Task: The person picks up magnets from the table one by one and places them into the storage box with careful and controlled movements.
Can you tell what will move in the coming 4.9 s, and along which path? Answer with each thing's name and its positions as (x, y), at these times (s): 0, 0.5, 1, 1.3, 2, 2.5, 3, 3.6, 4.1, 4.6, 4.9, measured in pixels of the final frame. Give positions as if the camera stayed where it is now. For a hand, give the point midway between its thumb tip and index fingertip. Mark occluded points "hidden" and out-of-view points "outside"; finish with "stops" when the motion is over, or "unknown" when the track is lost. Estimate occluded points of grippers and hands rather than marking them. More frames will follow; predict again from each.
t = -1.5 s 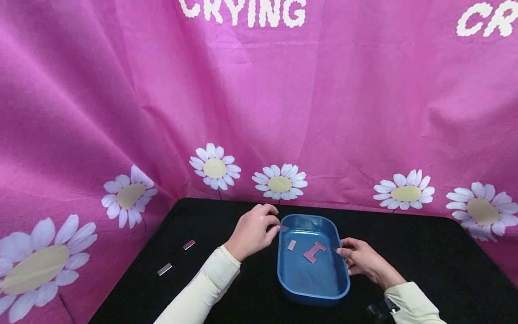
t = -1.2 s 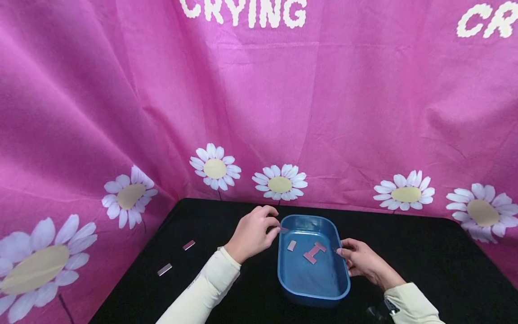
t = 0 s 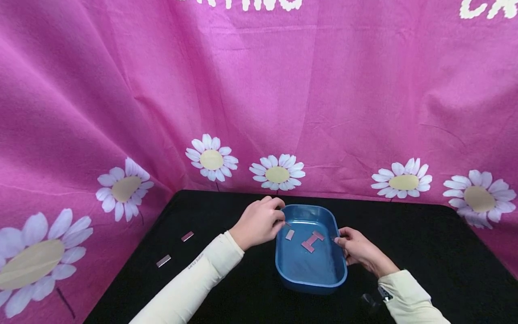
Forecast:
small rectangular silver magnet: (287, 224) (296, 228) (304, 224) (311, 225) hidden hidden hidden hidden hidden hidden hidden
left hand: (288, 220) (296, 221) (306, 217) (310, 219) (306, 217) (308, 218) (307, 221) (306, 221) (297, 215) (271, 201) (256, 203)

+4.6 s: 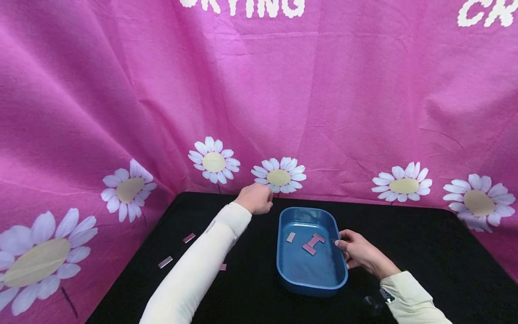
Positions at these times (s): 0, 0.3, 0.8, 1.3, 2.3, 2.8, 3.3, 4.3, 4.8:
small rectangular silver magnet: (223, 241) (223, 241) (223, 241) (223, 241) (224, 241) (224, 241) (224, 239) (226, 234) (232, 231)
left hand: (272, 203) (258, 204) (237, 218) (224, 234) (224, 241) (224, 239) (224, 240) (227, 234) (233, 231)

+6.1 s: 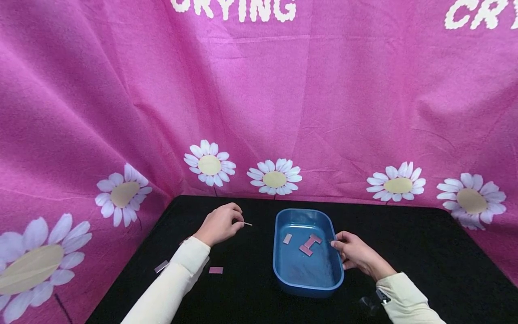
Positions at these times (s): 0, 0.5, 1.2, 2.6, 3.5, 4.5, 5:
small rectangular silver magnet: (247, 223) (256, 223) (268, 224) (288, 224) (302, 228) hidden hidden
left hand: (247, 222) (256, 221) (268, 220) (289, 218) (302, 222) (303, 227) (301, 227)

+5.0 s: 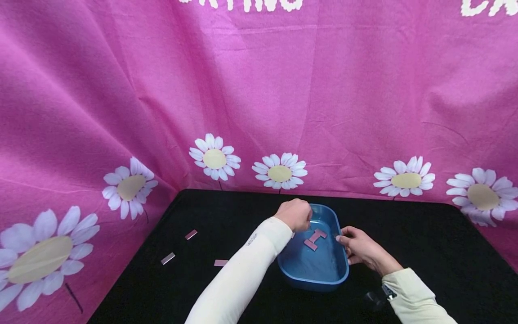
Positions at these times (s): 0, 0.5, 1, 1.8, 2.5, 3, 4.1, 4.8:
left hand: (306, 222) (303, 219) (290, 214) (258, 208) (244, 214) (234, 228) (222, 259) (220, 262)

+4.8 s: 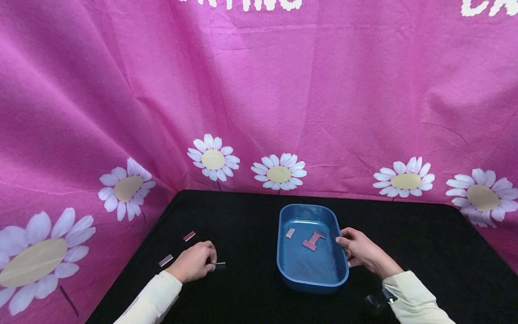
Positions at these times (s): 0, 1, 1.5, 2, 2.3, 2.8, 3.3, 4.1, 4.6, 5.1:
small rectangular silver magnet: (219, 265) (220, 257) (226, 243) (236, 235) (242, 231) (255, 226) (268, 222) (279, 217) (289, 219) (298, 220)
left hand: (218, 264) (221, 256) (227, 244) (237, 235) (243, 230) (255, 226) (267, 221) (277, 215) (287, 217) (295, 216)

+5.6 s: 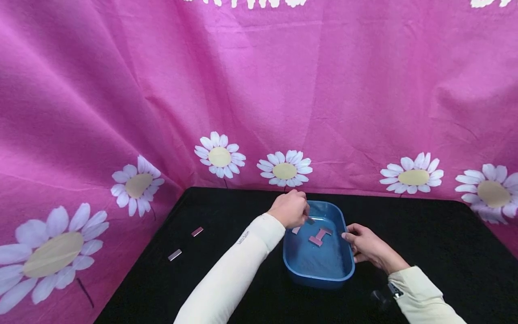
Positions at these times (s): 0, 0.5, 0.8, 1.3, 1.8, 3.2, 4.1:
small rectangular silver magnet: (310, 220) (308, 221) (310, 222) (313, 223) (315, 227) (310, 240) (310, 240)
left hand: (307, 215) (306, 215) (309, 216) (312, 217) (314, 217) (281, 207) (246, 209)

